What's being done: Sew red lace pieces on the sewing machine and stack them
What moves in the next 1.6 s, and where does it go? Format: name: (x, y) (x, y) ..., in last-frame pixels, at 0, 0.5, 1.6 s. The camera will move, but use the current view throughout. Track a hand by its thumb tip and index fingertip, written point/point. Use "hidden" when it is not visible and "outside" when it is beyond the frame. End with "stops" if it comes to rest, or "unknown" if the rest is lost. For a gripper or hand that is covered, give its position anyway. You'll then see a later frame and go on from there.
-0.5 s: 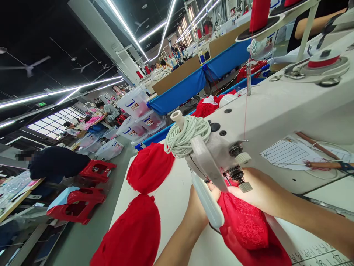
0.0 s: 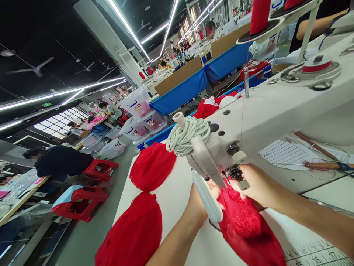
red lace piece: (247, 225) (247, 226) (240, 219)

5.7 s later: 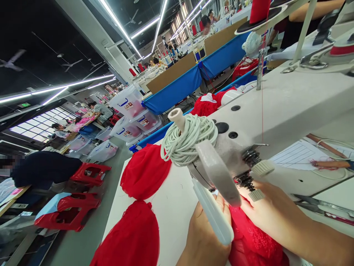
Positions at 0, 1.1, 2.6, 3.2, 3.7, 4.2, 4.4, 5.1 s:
red lace piece: (254, 240) (259, 243) (256, 232) (257, 233) (258, 235) (264, 244) (281, 260) outside
left hand: (223, 211)/(232, 199) (253, 252)/(232, 206) (241, 225)/(229, 193) (239, 222)/(230, 194) (239, 224)/(229, 197) (244, 230)/(234, 200) (263, 256)/(246, 213) outside
right hand: (243, 197)/(233, 196) (246, 189)/(237, 197) (245, 177)/(252, 190) unknown

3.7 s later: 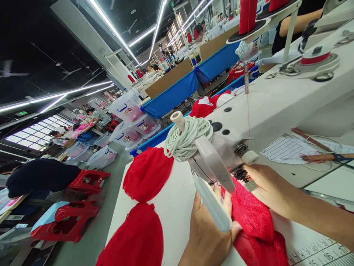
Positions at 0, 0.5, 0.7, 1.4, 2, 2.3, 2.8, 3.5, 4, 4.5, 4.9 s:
red lace piece: (256, 225) (262, 233) (276, 245) outside outside outside outside outside outside outside outside
red-handled thread snips: (331, 199) (331, 199) (331, 199) (331, 199) (331, 199) (331, 199) (331, 199) (331, 199) (331, 199) (332, 213) (258, 212)
left hand: (238, 216)/(228, 192) (243, 222)/(233, 194) (260, 243)/(244, 206) outside/(266, 254) (253, 241)/(246, 250) (235, 230)/(230, 234) (229, 224)/(230, 219) (251, 234)/(251, 226) (253, 236)/(251, 233) (247, 231)/(247, 236) (247, 233)/(249, 236)

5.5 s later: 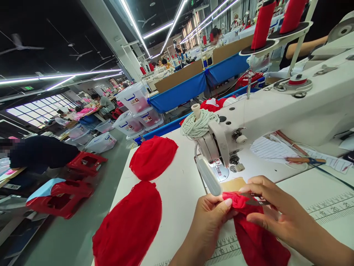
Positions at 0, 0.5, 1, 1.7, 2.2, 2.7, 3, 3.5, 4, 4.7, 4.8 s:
red lace piece: (256, 231) (256, 235) (257, 234) (255, 231) (256, 233) (248, 228) (238, 221) (237, 216) (235, 215) (240, 233) (238, 230)
red-handled thread snips: (257, 202) (253, 209) (269, 201) (291, 200) (287, 197) (284, 201) (286, 214) (288, 225) (280, 223) (266, 210) (263, 212)
left hand: (236, 200)/(236, 203) (239, 202)/(243, 205) (238, 202)/(244, 204) (238, 200)/(239, 207) (238, 201)/(240, 206) (230, 198)/(226, 203) (217, 208)/(220, 208) (213, 207)/(222, 213) (210, 205)/(220, 209) (233, 202)/(229, 202) (228, 197)/(224, 194)
right hand: (249, 206)/(241, 195) (242, 201)/(237, 200) (253, 201)/(249, 195) (259, 193)/(257, 192) (262, 192)/(257, 176) (261, 196)/(255, 197) (264, 206)/(263, 214) (267, 212)/(267, 225) (261, 211)/(256, 221) (244, 207)/(242, 202) (239, 202)/(242, 208)

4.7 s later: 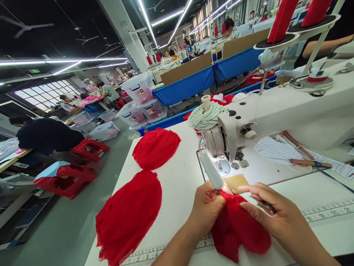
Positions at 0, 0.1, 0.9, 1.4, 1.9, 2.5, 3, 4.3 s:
red lace piece: (238, 225) (236, 222) (235, 210) (232, 214) (234, 215) (233, 214) (233, 216) (234, 218)
red-handled thread snips: (266, 206) (263, 208) (262, 201) (258, 221) (264, 202) (263, 200) (255, 211) (252, 196)
left hand: (234, 196)/(230, 196) (229, 191)/(224, 188) (226, 188)/(221, 200) (230, 192)/(227, 204) (227, 192)/(226, 203) (228, 190)/(225, 202) (229, 194)/(230, 201) (231, 194)/(229, 200)
right hand: (244, 202)/(242, 197) (240, 196)/(241, 203) (242, 191)/(244, 201) (245, 203)/(234, 193) (241, 190)/(244, 201) (241, 191)/(245, 200) (239, 197)/(231, 191) (252, 201)/(244, 192)

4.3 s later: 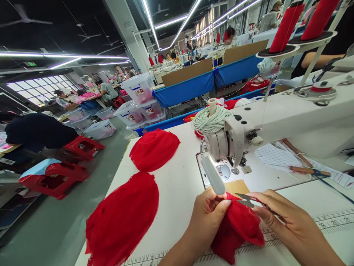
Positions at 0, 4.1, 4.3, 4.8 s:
red-handled thread snips: (254, 202) (326, 248) stops
left hand: (233, 201)/(231, 207) (139, 242)/(146, 250) (180, 253)/(181, 244) (214, 262)/(225, 243)
right hand: (254, 208)/(246, 198) outside/(186, 247) (215, 235)/(203, 228) (242, 257)/(225, 248)

